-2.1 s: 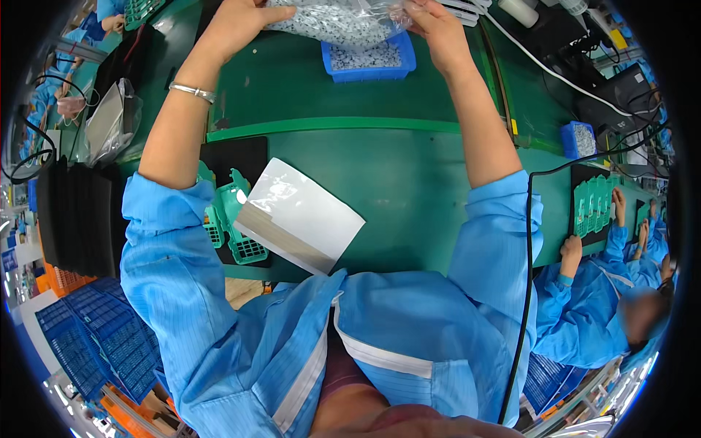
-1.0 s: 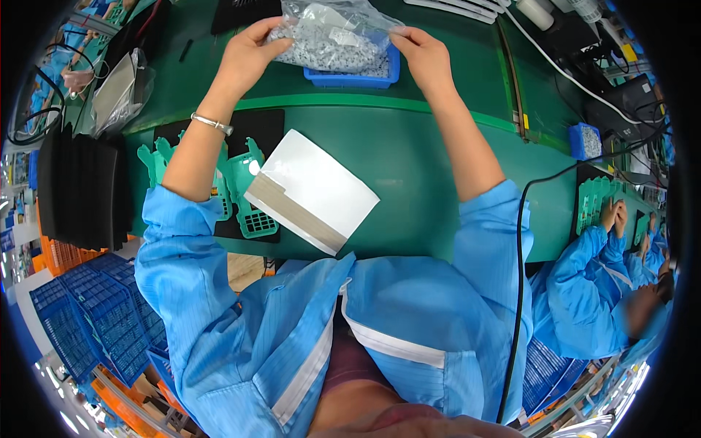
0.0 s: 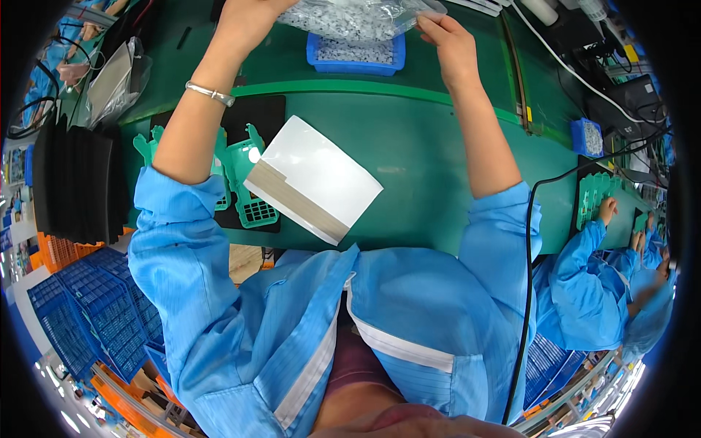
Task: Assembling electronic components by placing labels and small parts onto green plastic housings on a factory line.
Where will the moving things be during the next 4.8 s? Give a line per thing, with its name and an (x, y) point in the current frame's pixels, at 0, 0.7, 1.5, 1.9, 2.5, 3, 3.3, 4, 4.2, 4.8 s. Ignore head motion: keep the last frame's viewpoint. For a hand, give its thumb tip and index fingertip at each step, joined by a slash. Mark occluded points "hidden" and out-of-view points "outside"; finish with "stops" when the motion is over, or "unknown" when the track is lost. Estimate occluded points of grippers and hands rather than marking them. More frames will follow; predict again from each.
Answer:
clear plastic parts bag: (353, 16) (362, 23) (338, 12) (376, 22) (353, 17) (358, 14) (376, 15) (349, 11) (380, 21) (376, 12)
left hand: outside (298, 3)/outside outside outside outside outside outside outside outside outside
right hand: (415, 18)/(411, 15) (420, 22)/(414, 20) (416, 19)/(409, 20) (440, 25)/(433, 20) (414, 27)/(416, 12) (430, 22)/(428, 11) (443, 31)/(442, 20) (432, 25)/(427, 15) (451, 32)/(446, 22) (443, 28)/(439, 19)

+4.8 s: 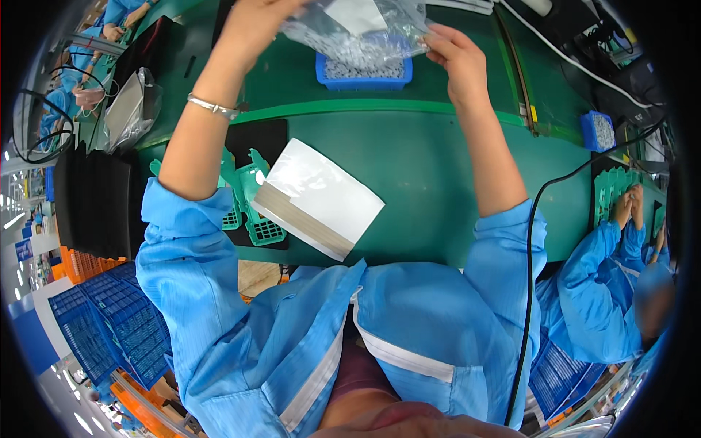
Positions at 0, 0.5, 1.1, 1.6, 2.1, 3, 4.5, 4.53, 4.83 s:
clear plastic parts bag: (359, 30) (367, 25) (360, 24) (365, 20) (360, 26) (343, 24) (377, 26) stops
left hand: outside (285, 21)/(290, 17) (272, 14)/(278, 10) (255, 13)/(272, 5) (313, 27)/(320, 15) (293, 12)/(304, 4) outside outside outside
right hand: (429, 37)/(426, 28) (432, 44)/(431, 37) (431, 41)/(429, 33) (424, 44)/(420, 36) (422, 40)/(418, 31) (413, 22)/(407, 13) (404, 57)/(404, 54) (404, 56)/(404, 53) (410, 57)/(410, 54)

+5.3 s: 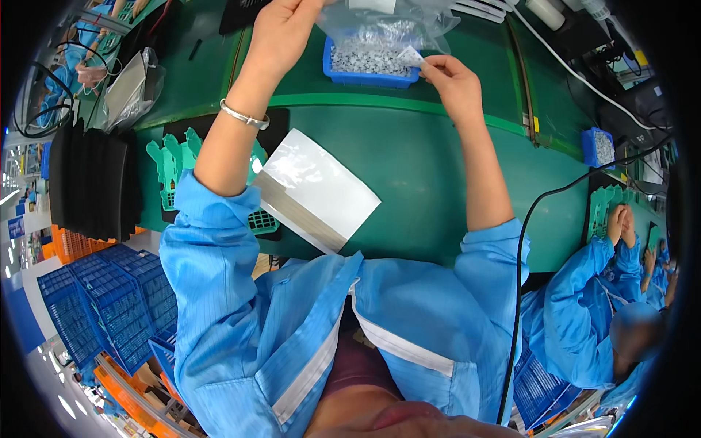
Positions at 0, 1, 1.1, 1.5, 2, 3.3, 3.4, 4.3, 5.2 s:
clear plastic parts bag: (386, 22) (368, 22) (358, 23) (318, 14) (280, 21) (369, 12) (366, 17) (422, 142) (460, 163)
small white paper slip: (410, 57) (423, 72) (423, 73) (423, 86) (419, 106) (370, 94) (366, 99) (422, 160) hidden
left hand: outside outside outside (252, 9)/outside (239, 37)/(250, 18) outside outside (394, 184)/(393, 147) (444, 170)/(444, 158)
right hand: (423, 66)/(423, 63) (435, 81)/(434, 78) (436, 83)/(435, 80) (436, 94)/(435, 91) (436, 118)/(433, 111) (390, 97)/(396, 65) (390, 102)/(396, 69) (437, 167)/(439, 157) (452, 183)/(458, 166)

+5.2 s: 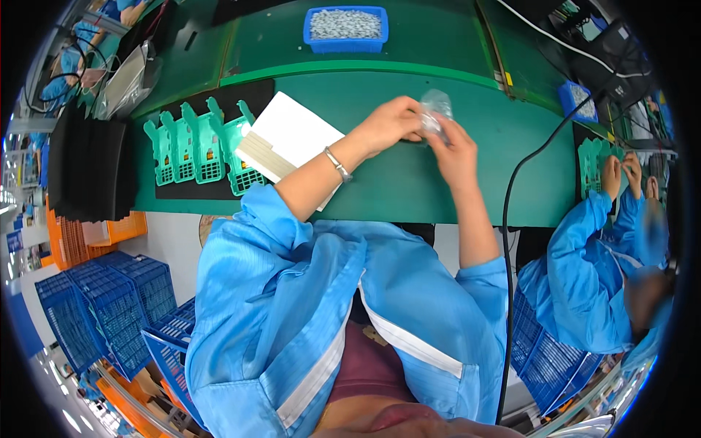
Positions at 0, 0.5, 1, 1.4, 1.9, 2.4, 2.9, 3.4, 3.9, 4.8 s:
clear plastic parts bag: (435, 114) (606, 197) (618, 226) (619, 209) (617, 210) hidden hidden hidden hidden hidden
white sheet of grey stickers: (287, 142) (287, 142) (287, 142) (287, 142) (287, 142) (287, 142) (292, 190) (267, 191) (353, 167) (352, 170)
black foam mat: (214, 142) (214, 142) (214, 142) (214, 142) (214, 142) (214, 142) (214, 142) (238, 138) (331, 138) (347, 146)
green plastic housing: (159, 153) (159, 153) (159, 153) (159, 153) (159, 153) (159, 153) (159, 153) (173, 147) (254, 151) (275, 144)
green plastic housing: (180, 148) (180, 148) (180, 148) (180, 148) (180, 148) (180, 148) (180, 148) (201, 139) (302, 139) (316, 123)
green plastic housing: (207, 143) (207, 143) (207, 143) (207, 143) (207, 143) (207, 143) (207, 143) (232, 133) (331, 109) (353, 124)
green plastic housing: (242, 153) (242, 153) (242, 153) (242, 153) (242, 153) (242, 153) (242, 153) (263, 136) (371, 104) (402, 143)
left hand: (420, 121)/(420, 112) (287, 48)/(276, 42) (289, 43)/(288, 36) (296, 44)/(290, 42) (313, 15)/(310, 14) (212, 132)/(208, 116) (259, 160)/(239, 137) (167, 144)/(156, 143) (249, 158)/(226, 136) (328, 160)/(342, 158)
right hand: (430, 134)/(434, 117) (605, 195)/(606, 192) (617, 212)/(613, 203) (607, 181)/(603, 173) (616, 200)/(614, 191) (504, 177)/(504, 168) (324, 148)/(319, 131) (316, 158)/(319, 159) (408, 151)/(410, 157) (373, 179)/(370, 171)

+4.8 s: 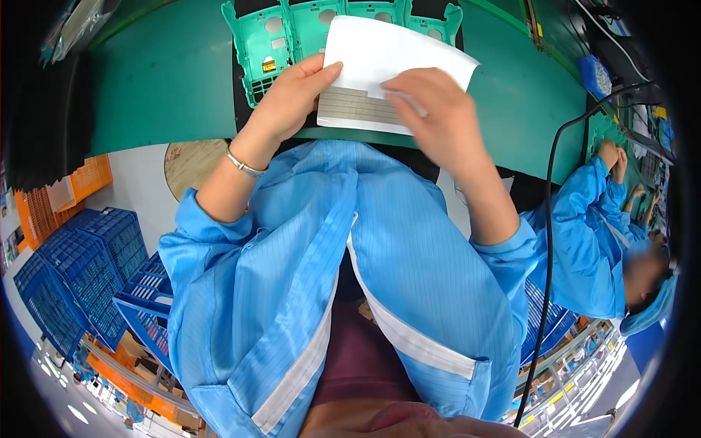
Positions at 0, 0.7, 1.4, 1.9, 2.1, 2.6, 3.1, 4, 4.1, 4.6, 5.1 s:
white sheet of grey stickers: (389, 74) (406, 75) (367, 98) (364, 99) (365, 98) (362, 101) (351, 82) (334, 105) (328, 111) (331, 108) (327, 104)
small grey sticker: hidden hidden hidden hidden hidden hidden hidden (378, 54) (390, 37) stops
left hand: (338, 68)/(353, 68) (363, 81)/(368, 74) (315, 100)/(316, 85) (311, 101)/(313, 86) (311, 100)/(312, 85) (309, 103)/(309, 88) (292, 86)/(292, 72) (283, 109)/(286, 100) (277, 116)/(280, 107) (278, 114)/(280, 106) (273, 111)/(276, 101)
right hand: (401, 95)/(399, 84) (390, 97)/(394, 97) (450, 52)/(452, 49) (450, 50)/(450, 48) (449, 50)/(449, 48) (446, 53)/(445, 49) (461, 53)/(463, 49) (385, 57)/(384, 49) (401, 41)/(401, 35) (397, 33)/(399, 31) (392, 29)/(389, 21)

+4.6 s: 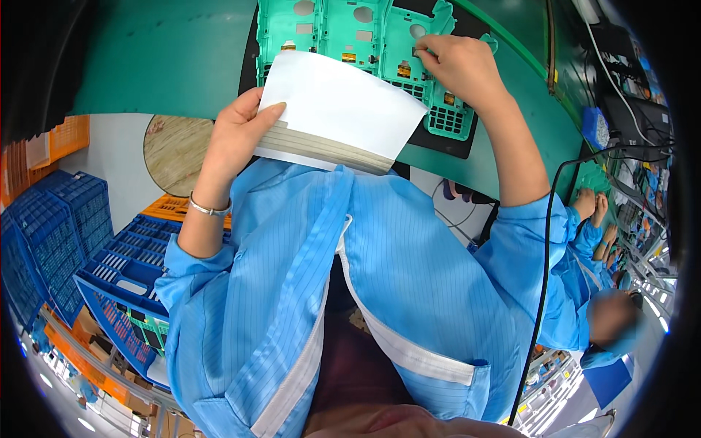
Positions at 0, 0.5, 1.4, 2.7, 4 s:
white sheet of grey stickers: (337, 112) (334, 106) (330, 108) (308, 72) (310, 119)
left hand: (282, 107)/(285, 98) (278, 102)/(282, 93) (269, 110)/(277, 100) (252, 94)/(270, 84) (256, 120)/(262, 105)
right hand: (425, 50)/(426, 49) (424, 46)/(422, 37) (385, 41)/(386, 36) (282, 115)/(281, 109) (318, 24)/(324, 24)

